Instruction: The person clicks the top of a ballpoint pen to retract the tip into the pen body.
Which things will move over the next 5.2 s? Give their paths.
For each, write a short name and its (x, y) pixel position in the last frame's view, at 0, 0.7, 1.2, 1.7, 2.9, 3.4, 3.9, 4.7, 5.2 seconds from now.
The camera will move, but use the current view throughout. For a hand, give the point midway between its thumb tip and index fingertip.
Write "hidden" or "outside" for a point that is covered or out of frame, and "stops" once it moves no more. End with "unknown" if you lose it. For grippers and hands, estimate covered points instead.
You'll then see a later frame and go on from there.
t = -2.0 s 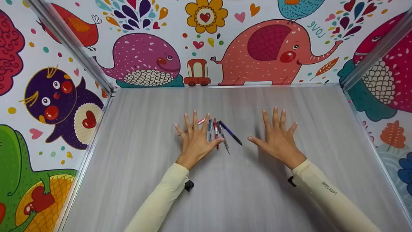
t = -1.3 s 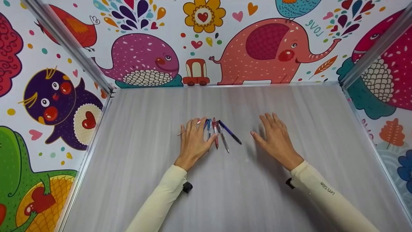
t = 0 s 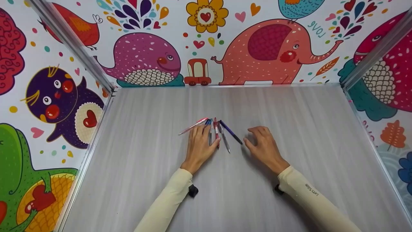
blue ballpoint pen with black grip: (207, 123) (207, 123) (207, 123) (200, 130) (207, 138) (215, 142) (226, 145) (236, 146) (241, 146)
left hand: (215, 135) (203, 139) (200, 142) (200, 142) (206, 148) (213, 151) (222, 152) (232, 154) (238, 155)
right hand: (246, 138) (242, 139) (238, 138) (234, 137) (231, 138) (232, 138) (239, 137) stops

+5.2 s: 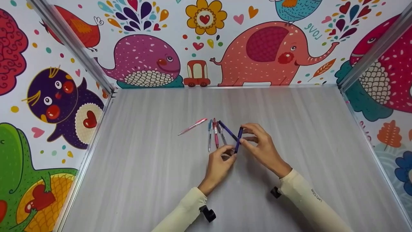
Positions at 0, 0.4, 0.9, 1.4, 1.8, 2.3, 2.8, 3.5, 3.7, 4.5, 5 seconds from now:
right hand: (239, 136) (237, 137) (237, 138) (237, 140) (238, 140) (238, 140) (239, 140) (243, 138) (245, 138) (251, 141) (251, 148)

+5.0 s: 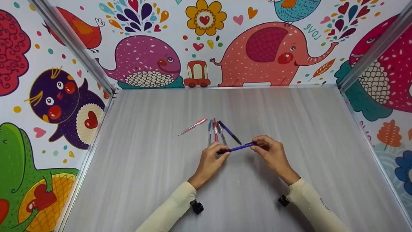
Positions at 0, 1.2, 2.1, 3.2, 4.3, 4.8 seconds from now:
blue ballpoint pen with black grip: (239, 148) (241, 158) (244, 159) (241, 158) (238, 160) (238, 160)
left hand: (230, 154) (232, 165) (232, 166) (233, 163) (211, 149) (201, 141)
right hand: (251, 148) (253, 159) (254, 160) (254, 156) (252, 151) (248, 147)

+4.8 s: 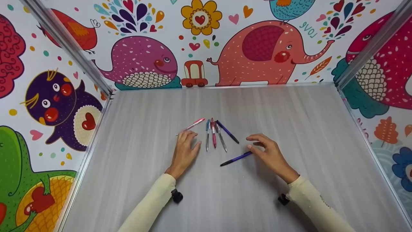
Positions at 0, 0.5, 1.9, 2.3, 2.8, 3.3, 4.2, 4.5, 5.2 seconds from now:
pink ballpoint pen: (191, 126) (191, 126) (191, 127) (191, 128) (201, 131) (212, 136) (225, 142) (228, 142) (232, 146)
left hand: (199, 141) (190, 135) (187, 134) (187, 135) (195, 139) (206, 143) (218, 150) (221, 154) (229, 160)
right hand: (246, 146) (244, 147) (236, 142) stops

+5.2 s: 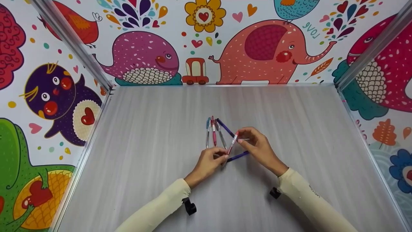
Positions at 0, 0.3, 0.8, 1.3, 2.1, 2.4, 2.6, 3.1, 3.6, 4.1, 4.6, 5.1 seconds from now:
pink ballpoint pen: (232, 144) (234, 147) (236, 149) (237, 150) (238, 153) (238, 154) (238, 155) (237, 152) (239, 148) (239, 149) (244, 150) (249, 152)
left hand: (229, 158) (232, 160) (236, 162) (238, 164) (240, 165) (240, 166) (240, 166) (238, 165) (234, 161) (231, 159) (232, 155) (238, 153)
right hand: (238, 139) (236, 140) (236, 142) (235, 141) (236, 144) (236, 146) (236, 146) (237, 145) (242, 144) (245, 149) (249, 153) (254, 157)

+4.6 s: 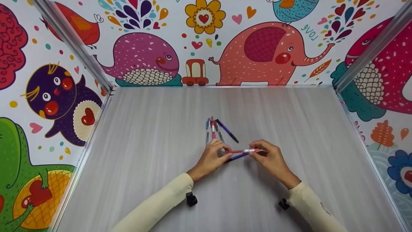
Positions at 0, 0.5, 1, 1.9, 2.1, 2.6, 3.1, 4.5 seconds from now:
pink ballpoint pen: (243, 151) (248, 152) (256, 154) (267, 151) (268, 150) (266, 150) (265, 150) (260, 148)
left hand: (232, 156) (237, 154) (247, 155) (257, 149) (258, 148) (259, 149) (257, 146) (227, 142)
right hand: (248, 153) (253, 157) (262, 160) (272, 159) (273, 158) (274, 158) (274, 157) (264, 151)

